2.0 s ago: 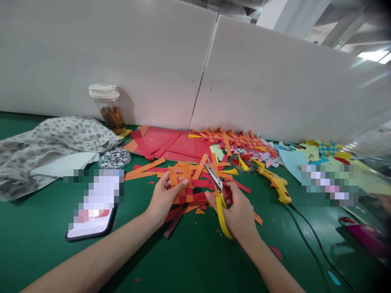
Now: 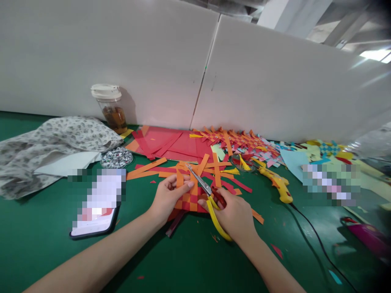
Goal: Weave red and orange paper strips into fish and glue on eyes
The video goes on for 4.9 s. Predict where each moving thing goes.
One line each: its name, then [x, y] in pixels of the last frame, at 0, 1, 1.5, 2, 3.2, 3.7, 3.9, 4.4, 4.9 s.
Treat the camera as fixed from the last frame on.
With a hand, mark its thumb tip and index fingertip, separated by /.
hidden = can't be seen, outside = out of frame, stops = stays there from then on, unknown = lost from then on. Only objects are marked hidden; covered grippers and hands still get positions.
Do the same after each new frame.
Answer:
yellow and red handled scissors: [212, 197] [211, 197] [211, 197] [211, 196] [220, 193] [212, 196] [219, 192] [222, 193] [221, 195]
red and orange woven paper fish: [191, 197] [190, 197] [189, 197] [189, 197] [190, 197] [189, 198] [190, 198] [192, 212] [190, 213]
left hand: [192, 183]/[189, 179] [193, 183]/[191, 179] [193, 183]/[191, 180] [193, 184]/[190, 181] [192, 183]/[189, 179] [192, 182]/[189, 176] [194, 184]/[191, 178] [204, 197]/[203, 184] [195, 182]/[198, 182]
right hand: [205, 199]/[215, 201] [206, 200]/[214, 192] [206, 199]/[214, 192] [206, 199]/[213, 192] [212, 195]/[220, 191] [207, 200]/[214, 192] [212, 195]/[218, 192] [205, 198]/[214, 193] [204, 202]/[216, 195]

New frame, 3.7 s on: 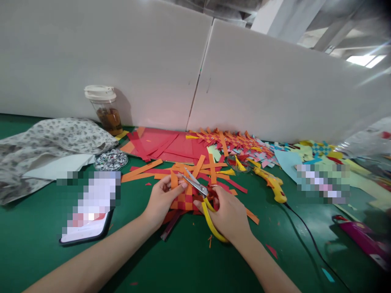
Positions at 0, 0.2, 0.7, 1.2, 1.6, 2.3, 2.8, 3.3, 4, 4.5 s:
yellow and red handled scissors: [207, 197] [214, 193] [217, 194] [216, 195] [227, 191] [232, 188] [227, 191] [215, 195] [223, 195] [222, 195]
red and orange woven paper fish: [185, 199] [185, 200] [187, 214] [185, 215] [188, 217] [185, 198] [196, 199] [189, 183] [191, 178] [187, 178]
left hand: [187, 183]/[185, 178] [189, 186]/[186, 179] [199, 198]/[198, 185] [190, 183]/[193, 183] [199, 198]/[197, 197] [196, 196]/[192, 180] [184, 180]/[195, 178] [199, 202]/[191, 186] [202, 202]/[202, 195] [199, 202]/[198, 196]
right hand: [203, 201]/[210, 193] [207, 196]/[214, 193] [200, 199]/[210, 194] [199, 203]/[211, 196] [207, 196]/[218, 190] [212, 194]/[221, 188] [209, 199]/[216, 193] [199, 197]/[209, 193] [201, 198]/[213, 193] [203, 197]/[212, 193]

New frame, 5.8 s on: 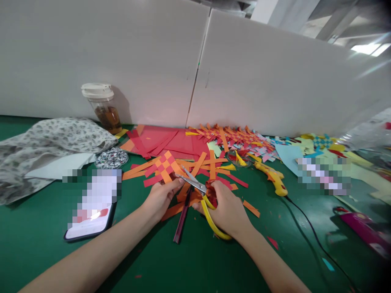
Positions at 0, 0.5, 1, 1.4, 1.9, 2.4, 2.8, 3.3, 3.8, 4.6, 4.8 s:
yellow and red handled scissors: [206, 195] [206, 196] [206, 196] [206, 196] [206, 196] [206, 195] [206, 195] [209, 193] [232, 182] [228, 188] [224, 190]
red and orange woven paper fish: [167, 164] [167, 165] [167, 164] [167, 164] [167, 164] [168, 165] [168, 165] [169, 166] [198, 189] [201, 194] [199, 197]
left hand: [183, 178]/[181, 179] [185, 179]/[182, 179] [185, 180]/[182, 180] [185, 180]/[182, 180] [185, 180]/[183, 178] [186, 179]/[183, 177] [185, 180]/[182, 178] [185, 180]/[183, 182] [201, 206]/[204, 198] [192, 186]/[191, 186] [191, 184]/[191, 187]
right hand: [202, 201]/[208, 191] [200, 201]/[208, 192] [201, 202]/[208, 193] [202, 203]/[209, 193] [202, 202]/[211, 196] [201, 202]/[211, 197] [200, 200]/[211, 198] [201, 195]/[213, 197] [213, 187]/[221, 186] [208, 198]/[217, 191] [205, 200]/[214, 193]

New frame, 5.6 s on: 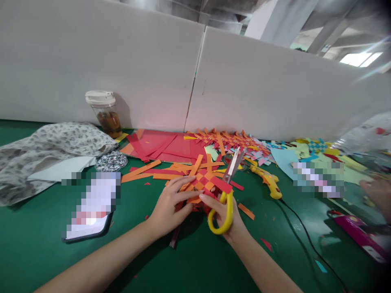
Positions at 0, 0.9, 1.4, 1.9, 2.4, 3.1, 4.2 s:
yellow and red handled scissors: [226, 191] [241, 184] [207, 195] [203, 197] [202, 197] [209, 194] [212, 190]
red and orange woven paper fish: [203, 186] [186, 183] [185, 188] [188, 197] [188, 196] [190, 198] [184, 191]
left hand: [190, 202]/[204, 194] [182, 181]/[175, 175] [181, 179]/[177, 176] [185, 183]/[185, 185] [186, 183]/[185, 185] [187, 184]/[185, 186] [180, 180]/[168, 180]
right hand: [201, 196]/[206, 185] [222, 179]/[223, 185] [199, 199]/[208, 192] [196, 203]/[203, 193] [196, 202]/[203, 196] [199, 197]/[212, 201] [208, 191]/[215, 187]

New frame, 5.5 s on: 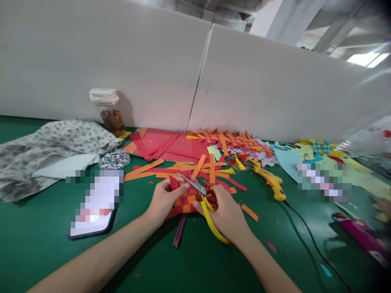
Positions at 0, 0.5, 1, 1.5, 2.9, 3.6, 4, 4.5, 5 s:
red and orange woven paper fish: [186, 200] [185, 191] [188, 189] [188, 190] [191, 194] stops
left hand: [189, 184]/[185, 183] [182, 176]/[178, 178] [185, 174]/[180, 174] [188, 178]/[182, 177] [192, 181]/[187, 177] [193, 180]/[189, 176] [191, 178]/[190, 178] [193, 179]/[192, 180] [194, 179]/[194, 181]
right hand: [202, 202]/[207, 195] [205, 196]/[214, 190] [201, 197]/[212, 193] [200, 198]/[211, 194] [201, 203]/[211, 195] [200, 201]/[212, 196] [201, 200]/[212, 195] [201, 202]/[210, 198] [199, 203]/[212, 200]

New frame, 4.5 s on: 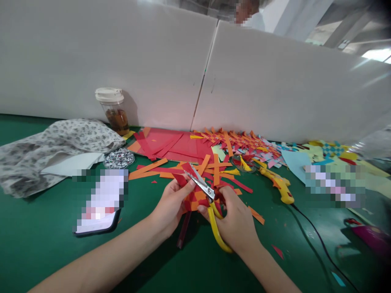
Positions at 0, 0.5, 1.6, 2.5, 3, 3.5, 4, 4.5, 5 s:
red and orange woven paper fish: [197, 198] [197, 197] [196, 196] [193, 191] [188, 185] [195, 194] [195, 199] stops
left hand: [198, 180]/[197, 181] [199, 180]/[199, 182] [197, 181]/[195, 181] [193, 175]/[188, 177] [187, 169]/[183, 170] [193, 177]/[191, 179] [197, 182]/[193, 184] stops
right hand: [205, 203]/[215, 199] [204, 204]/[217, 202] [204, 205]/[217, 203] [201, 204]/[217, 199] [205, 204]/[216, 202] [202, 204]/[215, 202] [206, 204]/[215, 199] [205, 206]/[218, 207] [204, 205]/[219, 208]

